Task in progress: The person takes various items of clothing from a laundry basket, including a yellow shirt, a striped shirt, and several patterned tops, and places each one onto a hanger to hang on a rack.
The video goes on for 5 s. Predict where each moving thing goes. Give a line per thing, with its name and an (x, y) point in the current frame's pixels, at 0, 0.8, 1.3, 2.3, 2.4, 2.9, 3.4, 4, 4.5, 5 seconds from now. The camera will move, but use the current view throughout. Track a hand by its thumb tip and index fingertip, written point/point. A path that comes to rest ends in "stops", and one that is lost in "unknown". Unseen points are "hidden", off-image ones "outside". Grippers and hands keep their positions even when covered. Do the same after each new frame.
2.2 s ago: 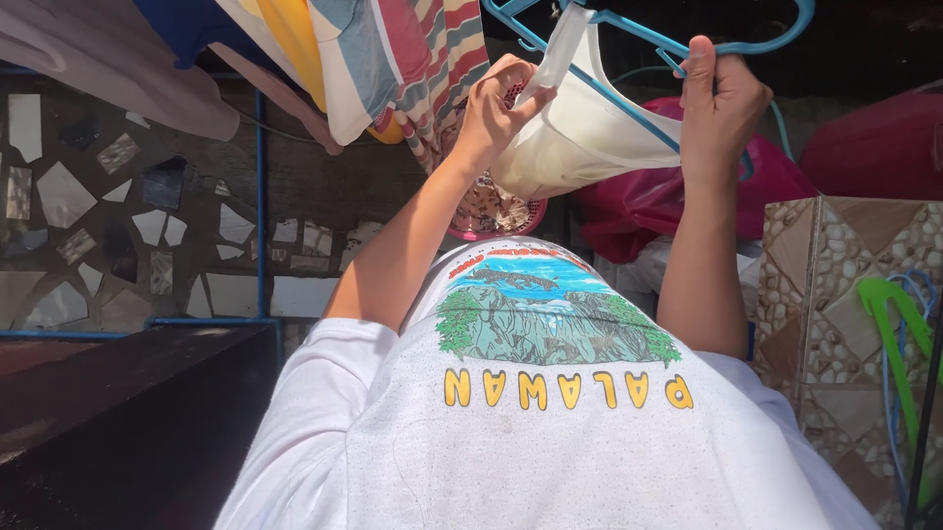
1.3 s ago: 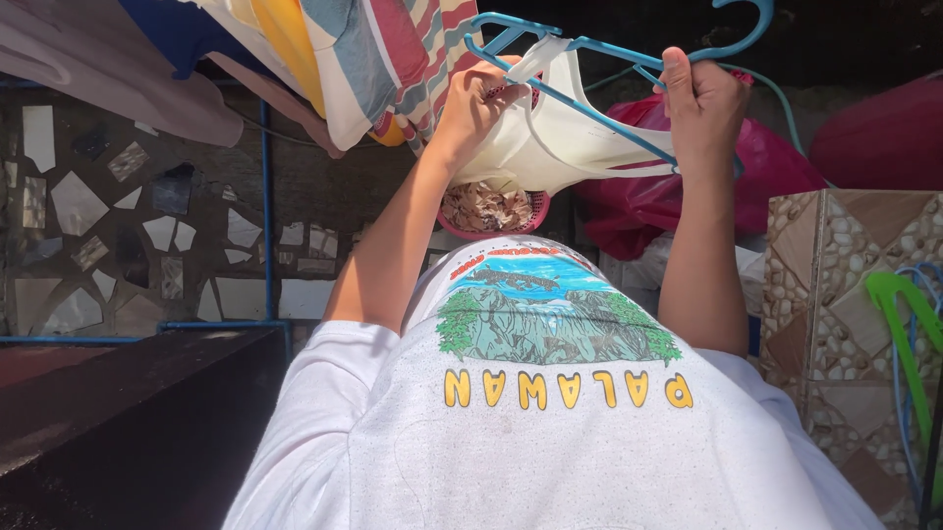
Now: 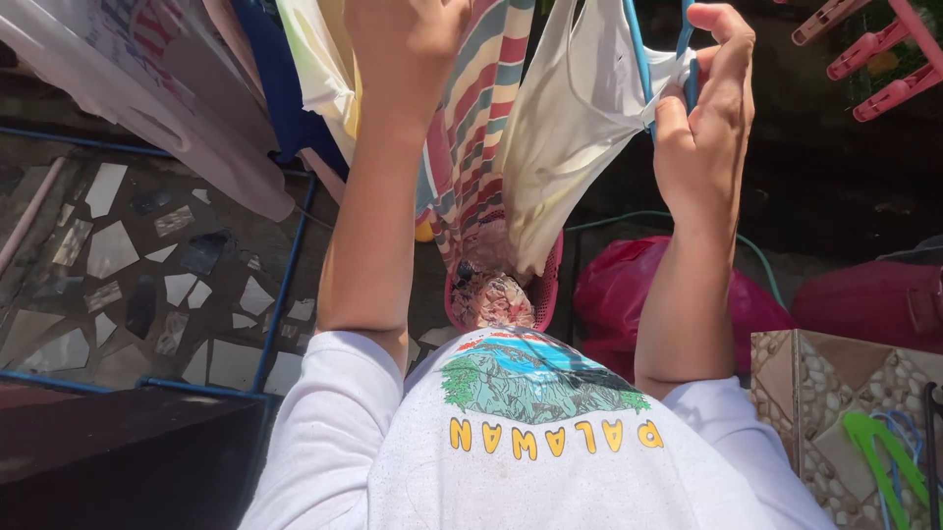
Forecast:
cream tank top: (560, 140) (474, 96) (475, 120) (475, 153) stops
blue plastic hanger: (663, 52) (504, 36) hidden hidden hidden hidden hidden hidden hidden hidden
pale pink garment: (498, 250) (498, 250) (498, 250) (498, 250) (505, 232) (508, 235) (571, 219) (592, 226) (522, 251) (516, 216)
left hand: outside/(435, 8) (421, 9)/(422, 4) (514, 171)/(522, 140) (489, 251)/(494, 229) (486, 255)/(491, 233) (487, 258)/(488, 232) (548, 203)/(542, 195) (542, 234)/(540, 235) (558, 216)/(577, 184) (475, 172)/(487, 144)
right hand: (669, 107)/(692, 28) outside (570, 125)/(564, 128) (521, 259)/(519, 247) (521, 257)/(520, 247) (526, 232)/(524, 232) (599, 200)/(604, 173) (662, 193)/(678, 158) (559, 226)/(567, 198) (579, 268)/(577, 262)

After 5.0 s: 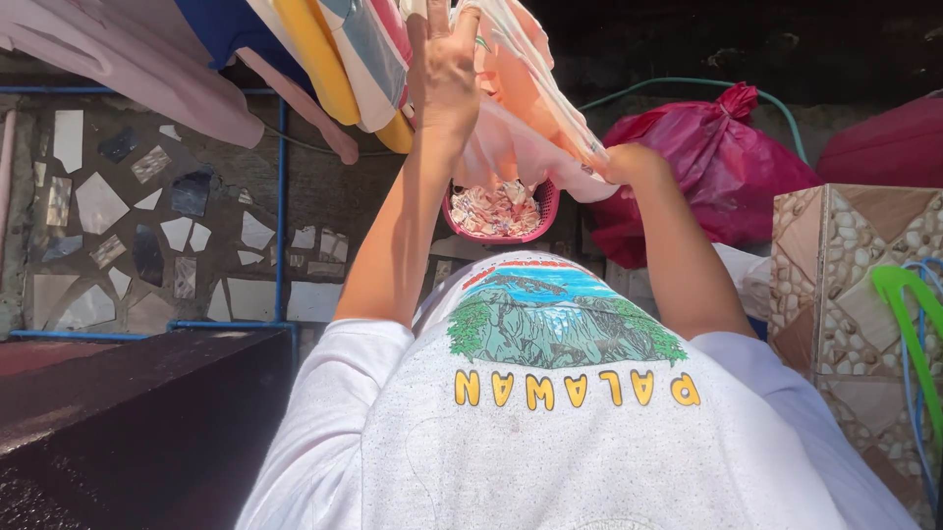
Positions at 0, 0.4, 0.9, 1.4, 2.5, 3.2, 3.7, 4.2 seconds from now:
pale pink garment: (523, 110) (575, 145) (721, 185) (875, 381) outside outside outside (692, 80)
black plastic hanger: outside outside outside outside outside outside outside (742, 114)
left hand: (465, 51)/(477, 4) (483, 85)/(473, 81) (580, 79)/(610, 49) (717, 133)/(760, 122) (896, 302)/(933, 312) (877, 290)/(921, 301) (735, 103)/(806, 65) (608, 79)/(662, 35)
right hand: (604, 170)/(600, 162) (682, 94)/(700, 72) (781, 257)/(792, 203) (839, 377)/(831, 350) (937, 393)/outside outside outside (753, 128)/(773, 110)

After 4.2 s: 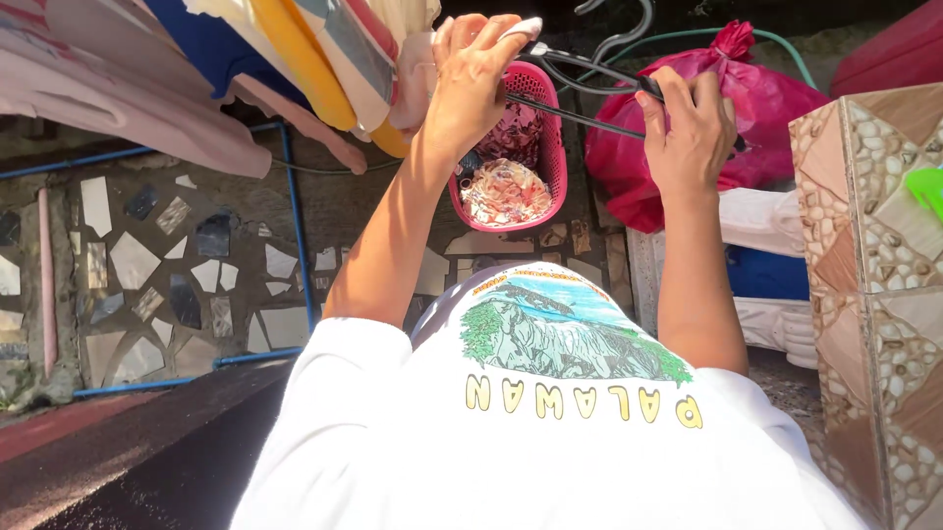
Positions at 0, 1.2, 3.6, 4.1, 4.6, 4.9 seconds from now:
pale pink garment: (420, 81) (442, 119) outside outside outside outside
black plastic hanger: (604, 88) (442, 41) outside hidden hidden hidden
left hand: (488, 75)/(523, 24) (375, 83)/(378, 50) outside unknown
right hand: (645, 97)/(659, 76) (545, 57)/(535, 52) outside outside outside outside

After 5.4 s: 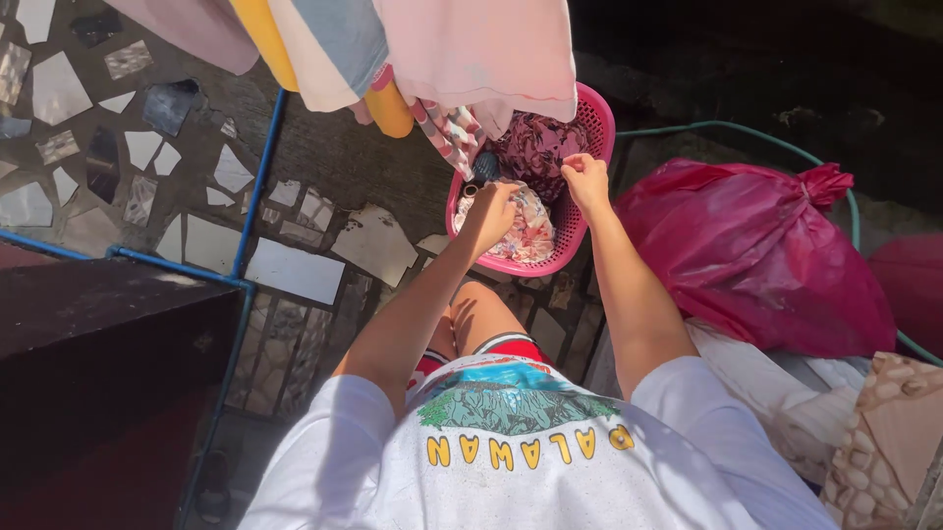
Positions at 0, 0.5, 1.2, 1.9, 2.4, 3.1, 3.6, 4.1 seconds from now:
pink and tan patterned garment: (538, 147) (548, 149) (539, 244) (667, 234) (785, 287) (612, 277) (638, 217) (689, 274)
left hand: (509, 201)/(515, 185) (498, 190)/(503, 171) (535, 206)/(547, 171) (587, 159)/(584, 115) (653, 268)/(657, 265) (672, 268)/(673, 241) (586, 117)/(586, 99) (675, 305)/(663, 201)
right hand: (565, 166)/(569, 158) (555, 174)/(564, 164) (613, 191)/(603, 163) (821, 252)/(788, 248) outside (670, 282)/(692, 241) (719, 248)/(701, 231) (805, 221)/(792, 202)

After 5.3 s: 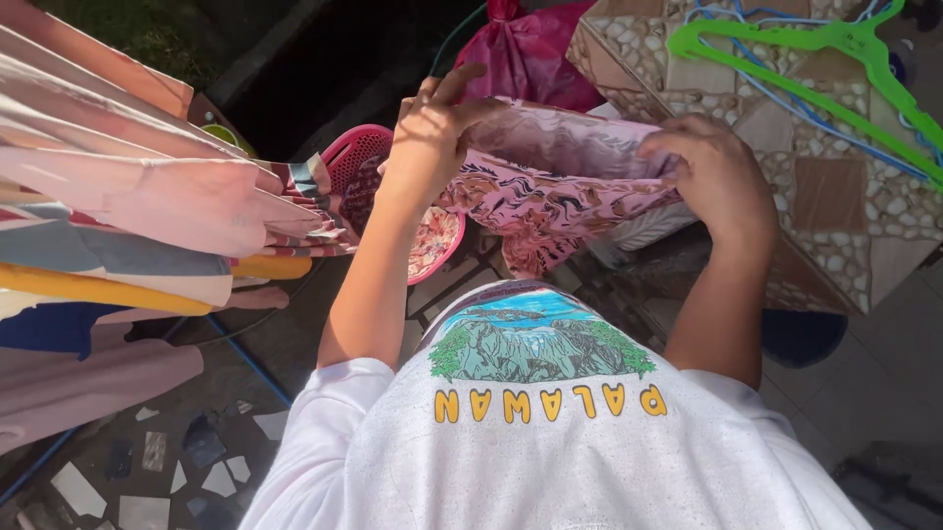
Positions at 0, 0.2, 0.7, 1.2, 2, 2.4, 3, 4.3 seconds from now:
pink and tan patterned garment: (553, 191) (665, 187) (738, 208) (688, 222) (649, 175) (473, 152) (350, 223) (348, 240)
green plastic hanger: (832, 62) (832, 62) (832, 62) (753, 105) (776, 63) (621, 35) (412, 90) (300, 203)
left hand: (460, 134)/(495, 116) (555, 133)/(609, 98) (763, 112)/(809, 92) (708, 120)/(735, 109) (642, 103)/(679, 89) (432, 124)/(441, 80) (306, 195)/(287, 158) (263, 265)/(261, 279)
right hand: (687, 162)/(653, 142) (816, 180)/(789, 173) (849, 144)/(867, 135) (795, 137)/(821, 106) (849, 122)/(894, 76) (715, 47)/outside (470, 60)/(442, 41) (408, 117)/(403, 122)

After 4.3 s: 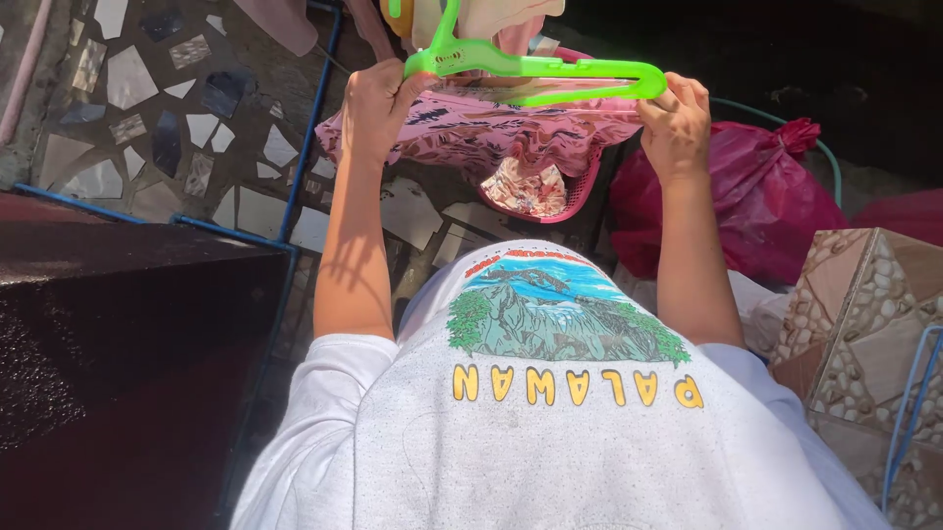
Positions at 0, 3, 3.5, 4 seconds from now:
pink and tan patterned garment: (494, 130) hidden outside outside

